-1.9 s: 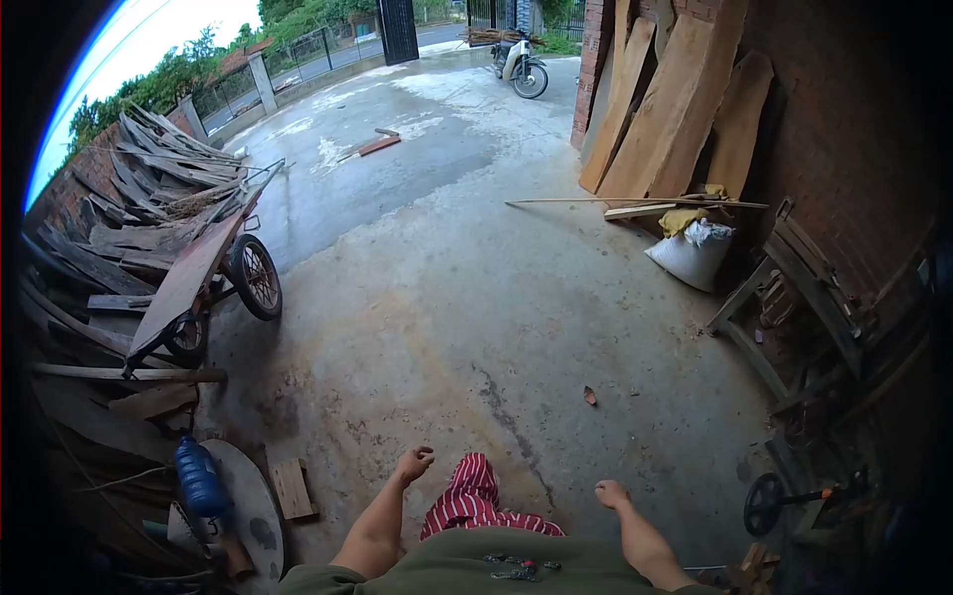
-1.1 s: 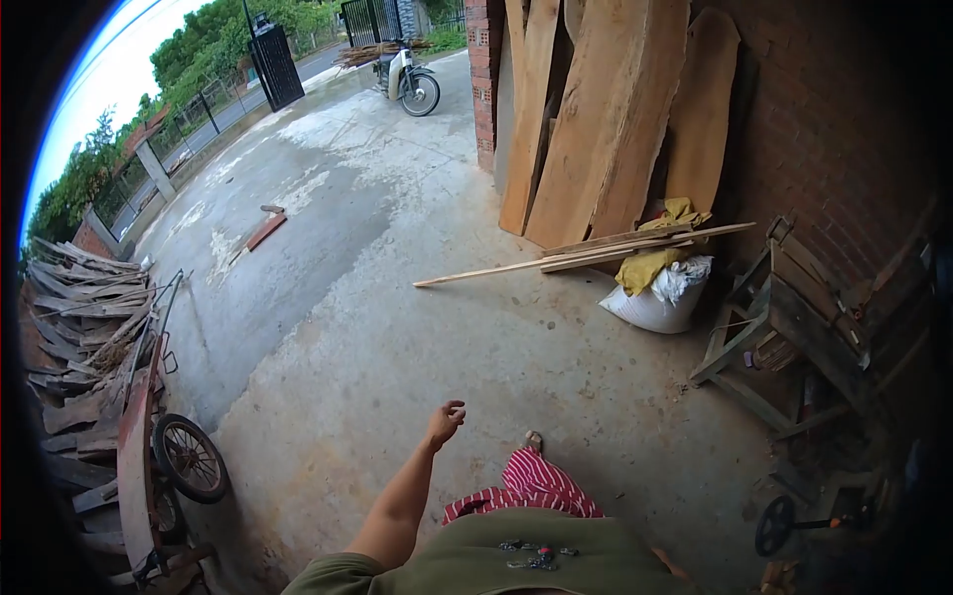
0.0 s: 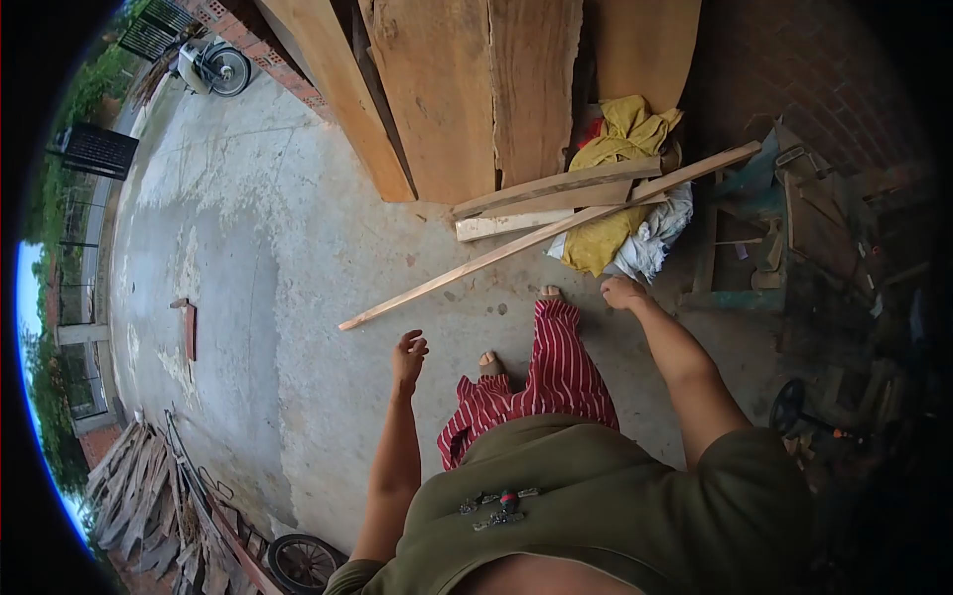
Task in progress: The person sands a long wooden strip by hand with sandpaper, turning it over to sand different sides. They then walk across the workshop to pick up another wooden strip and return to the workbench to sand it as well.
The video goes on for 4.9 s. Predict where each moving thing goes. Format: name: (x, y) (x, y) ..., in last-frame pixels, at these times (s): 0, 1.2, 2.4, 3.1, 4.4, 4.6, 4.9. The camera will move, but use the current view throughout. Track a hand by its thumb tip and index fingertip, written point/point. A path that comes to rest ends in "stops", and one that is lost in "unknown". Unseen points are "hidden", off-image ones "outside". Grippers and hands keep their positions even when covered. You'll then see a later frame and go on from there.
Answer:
long thin wooden strip: (551, 231) (536, 260) (573, 504) (623, 532) (803, 338) (790, 306) (787, 312)
left hand: (425, 342)/(423, 333) (487, 350)/(483, 342) (433, 471)/(466, 448) (527, 529)/(540, 520) (824, 350)/(821, 344) (833, 316)/(825, 315) (827, 318)/(821, 320)
right hand: (604, 294)/(604, 293) (704, 220)/(698, 209) outside (729, 581)/(741, 578) (870, 366)/(879, 358) (865, 353)/(873, 344) (859, 347)/(861, 340)

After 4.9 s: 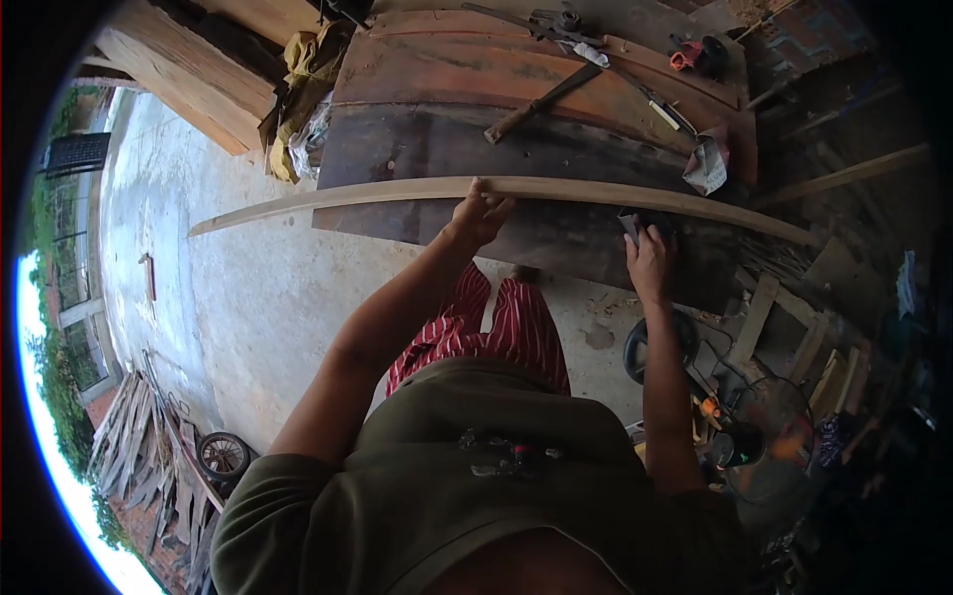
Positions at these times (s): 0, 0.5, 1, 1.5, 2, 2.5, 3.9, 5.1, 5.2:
long thin wooden strip: (484, 186) (455, 190) (455, 190) (458, 195) (477, 211) (511, 213) (507, 222) (492, 224) (487, 226)
dark folded sandpaper: (643, 226) (634, 190) (653, 199) (643, 198) (680, 206) (696, 202) (764, 233) (751, 221) (730, 226)
left hand: (467, 175)/(487, 184) (401, 222)/(410, 219) (349, 218)/(349, 209) (426, 208)/(429, 186) (363, 227)/(363, 202) (485, 219)/(490, 193) (398, 242)/(404, 219) (412, 227)/(418, 215) (413, 226)/(418, 215)
right hand: (629, 238)/(645, 226) (612, 204)/(622, 190) (624, 200)/(638, 190) (620, 202)/(633, 193) (652, 210)/(664, 198) (667, 219)/(678, 201) (758, 241)/(762, 240) (730, 231)/(740, 221) (710, 237)/(723, 223)

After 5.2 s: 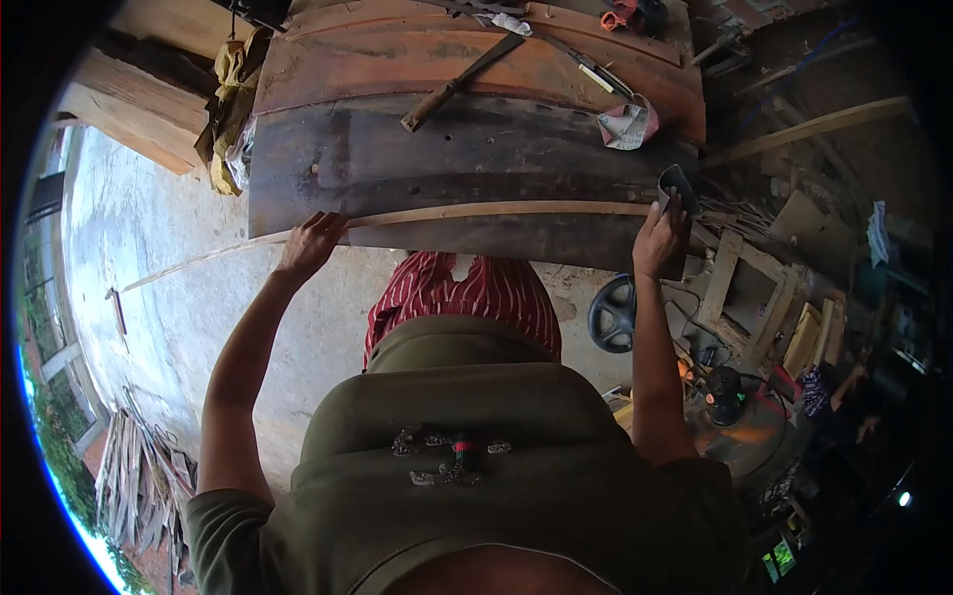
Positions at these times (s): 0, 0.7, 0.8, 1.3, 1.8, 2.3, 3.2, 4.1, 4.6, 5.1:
long thin wooden strip: (424, 214) (354, 221) (345, 222) (359, 220) (415, 213) (475, 206) (433, 193) (411, 209) (424, 203) (446, 184)
dark folded sandpaper: (677, 189) (475, 188) (354, 210) (489, 194) (653, 201) (742, 217) (624, 167) (541, 190) (695, 216) (656, 176)
left hand: (340, 229)/(343, 217) (295, 242)/(290, 217) (290, 240)/(284, 216) (285, 238)/(282, 228) (314, 236)/(311, 213) (399, 218)/(397, 211) (397, 210)/(396, 184) (399, 220)/(392, 199) (397, 214)/(399, 192) (392, 195)/(396, 181)
right hand: (657, 202)/(669, 186) (459, 219)/(466, 193) (362, 238)/(351, 214) (463, 219)/(479, 196) (621, 206)/(640, 193) (731, 217)/(736, 218) (603, 187)/(606, 173) (533, 216)/(538, 195) (680, 220)/(691, 210) (614, 186)/(629, 166)

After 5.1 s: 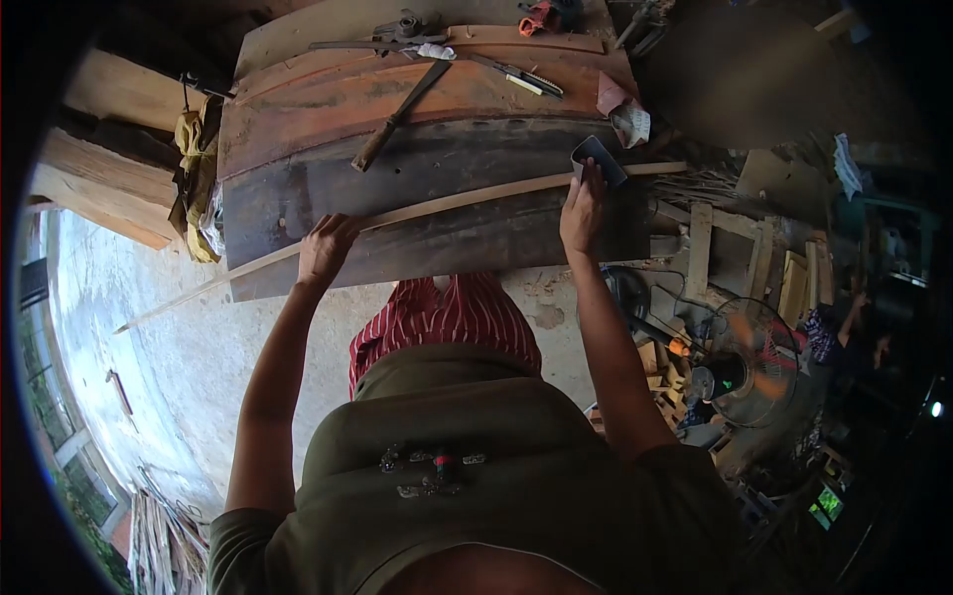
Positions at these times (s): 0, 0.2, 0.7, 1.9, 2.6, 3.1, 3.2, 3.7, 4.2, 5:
long thin wooden strip: (402, 214) (408, 213) (422, 210) (368, 238) (345, 242) (350, 262) (350, 262) (341, 270) (349, 264) (358, 262)
dark folded sandpaper: (597, 162) (482, 186) (581, 164) (441, 209) (345, 238) (315, 278) (333, 266) (329, 267) (321, 279) (583, 196)
left hand: (355, 234)/(356, 220) (358, 233)/(361, 220) (358, 234)/(360, 222) (397, 246)/(398, 212) (199, 286)/(206, 288) (193, 321)/(202, 314) (190, 322)/(200, 314) (174, 333)/(192, 328) (170, 335)/(188, 329) (175, 335)/(185, 322)
right hand: (559, 182)/(569, 160) (488, 209)/(484, 183) (579, 186)/(585, 164) (451, 241)/(443, 211) (359, 261)/(351, 239) (332, 299)/(318, 277) (350, 288)/(338, 265) (345, 291)/(335, 266) (339, 302)/(325, 281) (552, 207)/(566, 191)

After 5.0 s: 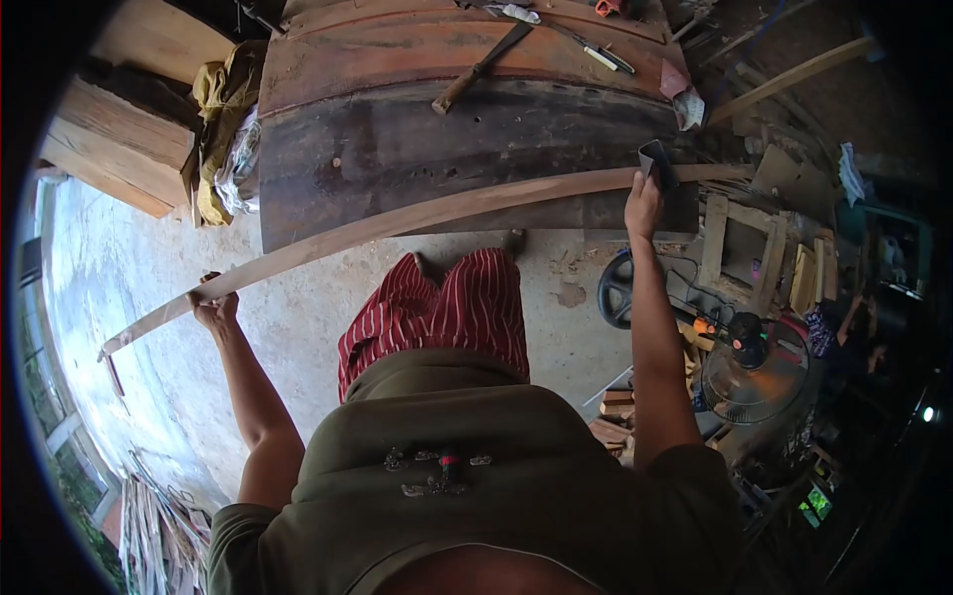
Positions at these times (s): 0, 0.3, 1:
long thin wooden strip: (402, 220) (406, 220) (357, 218)
dark folded sandpaper: (657, 165) (418, 227) (366, 200)
left hand: (185, 295)/(198, 280) (190, 311)/(193, 281) (171, 310)/(191, 279)
right hand: (629, 172)/(639, 159) (437, 251)/(426, 225) (379, 234)/(366, 207)

